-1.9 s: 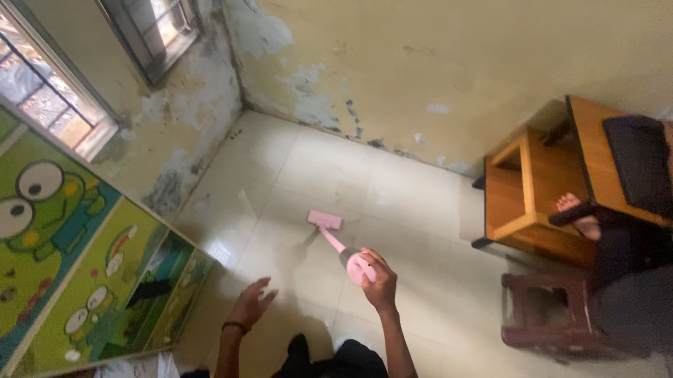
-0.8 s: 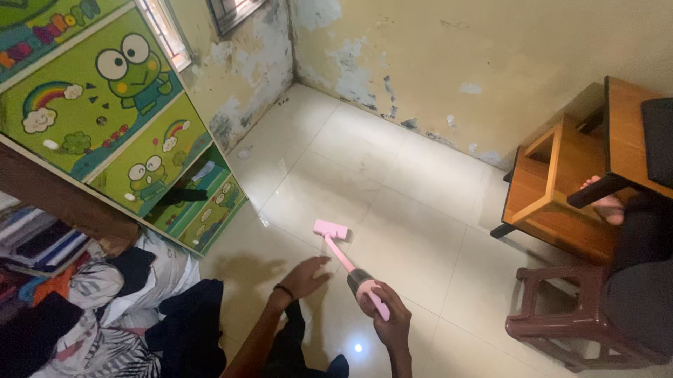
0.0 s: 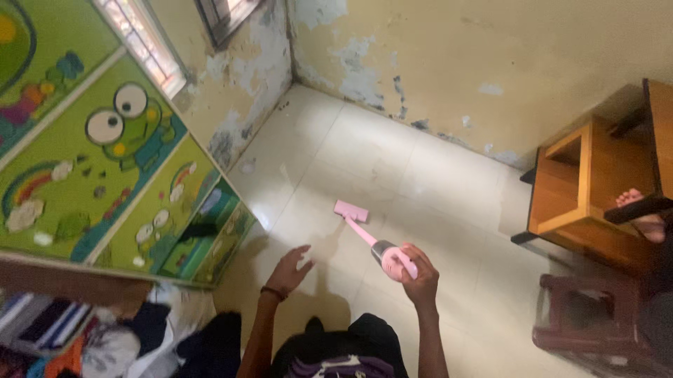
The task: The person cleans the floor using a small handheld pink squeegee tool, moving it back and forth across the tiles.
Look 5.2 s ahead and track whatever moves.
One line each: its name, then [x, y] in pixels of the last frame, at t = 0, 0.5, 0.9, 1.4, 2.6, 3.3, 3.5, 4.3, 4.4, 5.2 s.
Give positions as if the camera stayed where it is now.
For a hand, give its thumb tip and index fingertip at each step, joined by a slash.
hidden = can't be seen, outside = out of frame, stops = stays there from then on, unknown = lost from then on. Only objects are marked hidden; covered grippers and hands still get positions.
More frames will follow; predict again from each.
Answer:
pink handheld stick vacuum: [377, 247] [387, 169] [402, 115] [407, 99] [383, 276] outside outside [341, 293] [345, 278] [421, 170]
left hand: [313, 262]/[309, 246] [320, 206]/[313, 197] [376, 134]/[373, 123] [373, 134]/[367, 124] [354, 262]/[355, 245] outside/[333, 377] outside/[332, 376] [292, 287]/[298, 269] [293, 276]/[299, 260] [339, 197]/[338, 187]
right hand: [409, 267]/[404, 249] [406, 190]/[401, 174] [410, 133]/[406, 123] [418, 114]/[413, 106] [384, 310]/[381, 300] outside outside [337, 324]/[338, 312] [339, 305]/[341, 295] [432, 196]/[432, 180]

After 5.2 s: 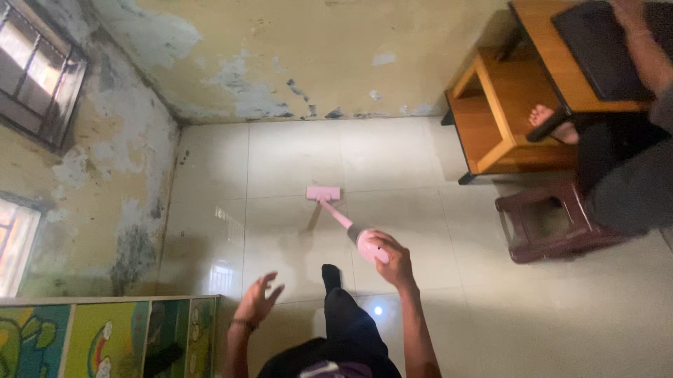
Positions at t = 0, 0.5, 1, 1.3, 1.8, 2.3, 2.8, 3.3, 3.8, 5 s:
pink handheld stick vacuum: [352, 230] [340, 152] [328, 136] [329, 158] [338, 268] outside outside outside outside [335, 137]
left hand: [284, 291]/[277, 276] [295, 203]/[289, 190] [273, 202]/[265, 192] [281, 201]/[275, 188] [280, 313]/[275, 294] [290, 373]/[289, 348] outside outside outside [282, 190]/[277, 179]
right hand: [377, 252]/[368, 239] [368, 162]/[360, 149] [349, 145]/[341, 131] [350, 171]/[343, 158] [359, 290]/[351, 283] outside outside outside outside [345, 151]/[341, 141]

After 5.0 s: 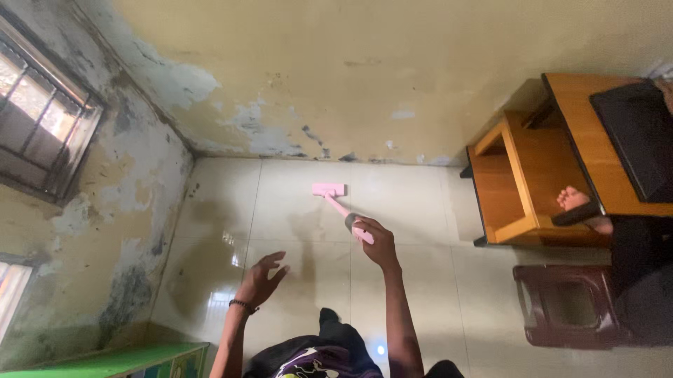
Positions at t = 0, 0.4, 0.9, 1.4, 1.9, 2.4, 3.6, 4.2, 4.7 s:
pink handheld stick vacuum: [349, 217] [340, 191] [335, 226] outside outside outside outside [318, 330] [321, 242]
left hand: [285, 269]/[282, 253] [271, 265]/[265, 254] [251, 302]/[245, 286] outside outside outside outside [271, 372]/[264, 354] [283, 340]/[277, 326]
right hand: [359, 233]/[355, 223] [355, 210]/[345, 197] [353, 241]/[350, 230] outside outside outside outside [346, 346]/[338, 337] [344, 241]/[339, 233]

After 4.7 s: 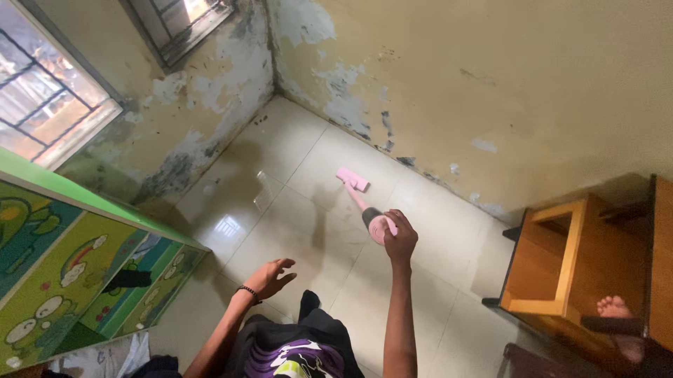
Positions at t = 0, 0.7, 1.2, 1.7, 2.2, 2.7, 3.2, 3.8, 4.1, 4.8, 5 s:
pink handheld stick vacuum: [368, 213] [359, 230] [307, 347] outside outside outside outside [355, 355] [422, 303] [463, 231] [458, 232]
left hand: [295, 275]/[293, 263] [268, 267]/[267, 255] [231, 324]/[239, 305] outside outside outside outside/[236, 373] [258, 314]/[264, 299] [317, 289]/[319, 275] [364, 263]/[362, 251] [367, 256]/[366, 244]
right hand: [388, 223]/[388, 213] [374, 247]/[371, 235] outside/[310, 377] outside outside outside outside outside [429, 350]/[425, 340] [467, 261]/[468, 248] [461, 261]/[462, 247]

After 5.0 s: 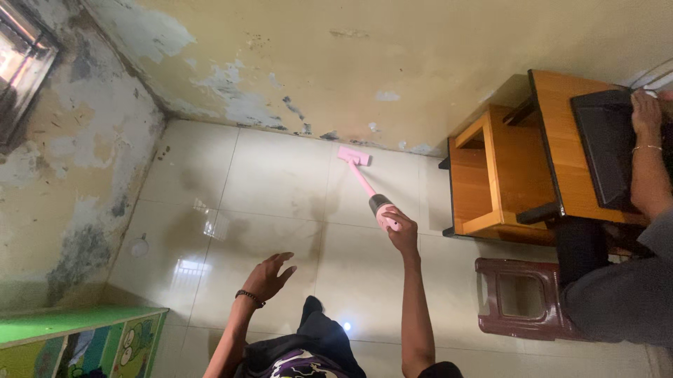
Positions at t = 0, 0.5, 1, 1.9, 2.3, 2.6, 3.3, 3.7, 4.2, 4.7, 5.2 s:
pink handheld stick vacuum: [375, 200] [358, 261] outside outside outside outside outside outside outside outside outside
left hand: [293, 268]/[291, 254] [276, 316]/[276, 297] outside/[278, 377] outside outside outside outside outside outside outside outside
right hand: [389, 225]/[384, 213] [376, 290]/[372, 276] outside outside outside outside outside outside outside outside outside

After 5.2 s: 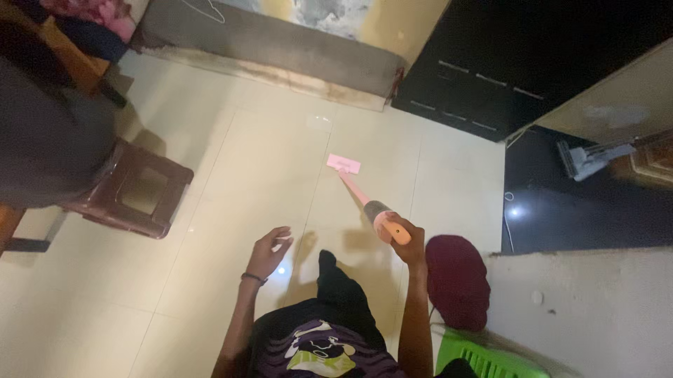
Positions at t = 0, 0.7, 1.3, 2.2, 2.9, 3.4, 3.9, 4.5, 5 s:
pink handheld stick vacuum: [370, 207] [367, 169] [335, 238] outside outside outside outside outside outside
left hand: [291, 240]/[288, 230] [316, 204]/[316, 196] [284, 262]/[288, 251] outside/[258, 373] outside outside outside outside outside
right hand: [388, 230]/[389, 216] [385, 193]/[387, 177] [349, 264]/[352, 247] outside outside outside outside outside outside

